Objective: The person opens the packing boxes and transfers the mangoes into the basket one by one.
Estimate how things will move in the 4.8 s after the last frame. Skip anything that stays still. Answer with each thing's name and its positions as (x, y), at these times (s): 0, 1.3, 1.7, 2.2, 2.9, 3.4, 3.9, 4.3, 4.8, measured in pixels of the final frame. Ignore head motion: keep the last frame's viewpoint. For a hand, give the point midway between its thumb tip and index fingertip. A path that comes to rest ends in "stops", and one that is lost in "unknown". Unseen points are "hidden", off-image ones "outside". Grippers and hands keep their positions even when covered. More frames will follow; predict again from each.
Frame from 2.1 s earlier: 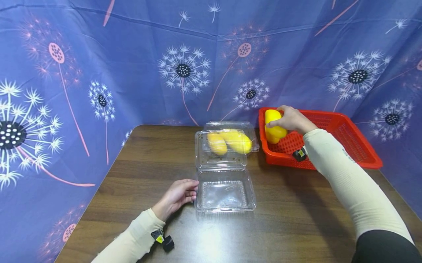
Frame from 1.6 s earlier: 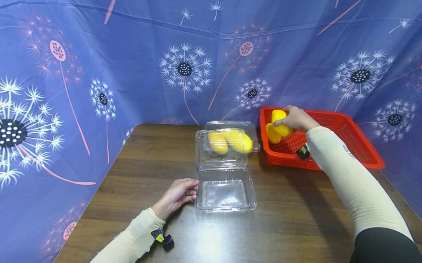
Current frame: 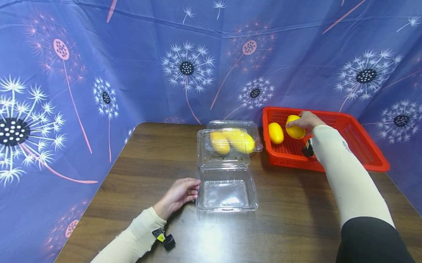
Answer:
large yellow mango: (295, 127) (293, 137) stops
right hand: (298, 123) (295, 134) (296, 134) (296, 134) (298, 133) (298, 133) (300, 129) (299, 125) (290, 122)

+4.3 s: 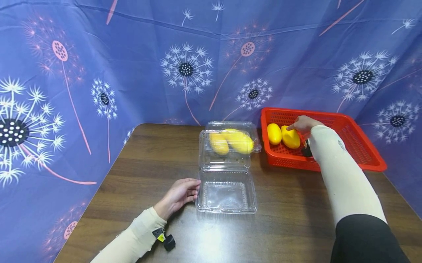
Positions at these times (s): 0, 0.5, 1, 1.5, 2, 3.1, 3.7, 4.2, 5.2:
right hand: (297, 126) (288, 122) (285, 122) (284, 122) (281, 123) (275, 127) (271, 133) (272, 140) (267, 153)

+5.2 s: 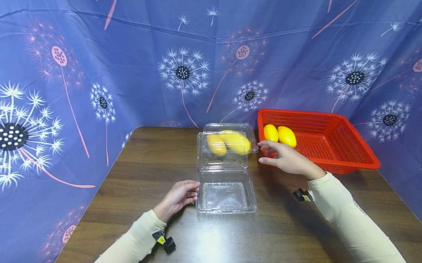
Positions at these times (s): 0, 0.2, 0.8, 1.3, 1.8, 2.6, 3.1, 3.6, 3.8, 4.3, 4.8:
empty clear clamshell box: (224, 180) (224, 180) (224, 180) (224, 180) (224, 180) (225, 180) (225, 180) (222, 179) (219, 176) (211, 171) (196, 162)
right hand: (264, 153) (262, 156) (259, 170) (258, 174) (254, 183) (253, 183) (254, 183) (251, 182) (248, 180) (239, 176) (225, 165)

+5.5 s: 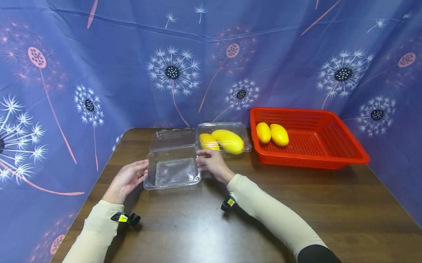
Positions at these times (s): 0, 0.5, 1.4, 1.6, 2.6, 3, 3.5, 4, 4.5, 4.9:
empty clear clamshell box: (173, 159) (166, 162) (160, 154) (158, 154) (158, 154) (154, 155) stops
left hand: (149, 163) (142, 163) (135, 156) (133, 157) (131, 157) (130, 155) (132, 149) (139, 139) (145, 135) (150, 131)
right hand: (200, 158) (190, 161) (180, 159) (179, 158) (179, 160) (181, 158) (183, 155) (185, 149) (196, 139) (204, 133)

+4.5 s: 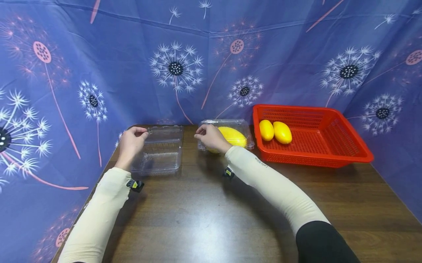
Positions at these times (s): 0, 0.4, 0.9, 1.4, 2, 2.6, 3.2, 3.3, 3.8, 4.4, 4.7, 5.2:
clear box with two mangoes: (226, 137) (226, 137) (226, 137) (226, 137) (226, 137) (226, 137) (222, 137) (222, 138) (221, 138) (219, 138) (218, 137) (215, 135)
left hand: (148, 131) (153, 127) (164, 125) (177, 122) (191, 128) (199, 129) (203, 132) (202, 133) (203, 137) (201, 139) (200, 140) (197, 135)
right hand: (198, 136) (207, 130) (217, 123) (229, 121) (237, 122) (238, 126) (238, 128) (240, 125) (239, 129) (239, 130) (238, 129) (237, 126)

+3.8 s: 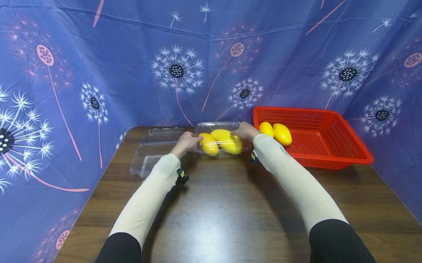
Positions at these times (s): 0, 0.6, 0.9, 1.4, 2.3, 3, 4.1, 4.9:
clear box with two mangoes: (221, 140) (220, 139) (218, 139) (215, 137) (213, 136) (219, 141) (224, 164) (223, 174)
left hand: (204, 139) (201, 141) (201, 142) (198, 137) (192, 133) (194, 140) (197, 165) (196, 175)
right hand: (240, 131) (239, 132) (238, 131) (237, 128) (238, 125) (246, 129) (254, 154) (253, 165)

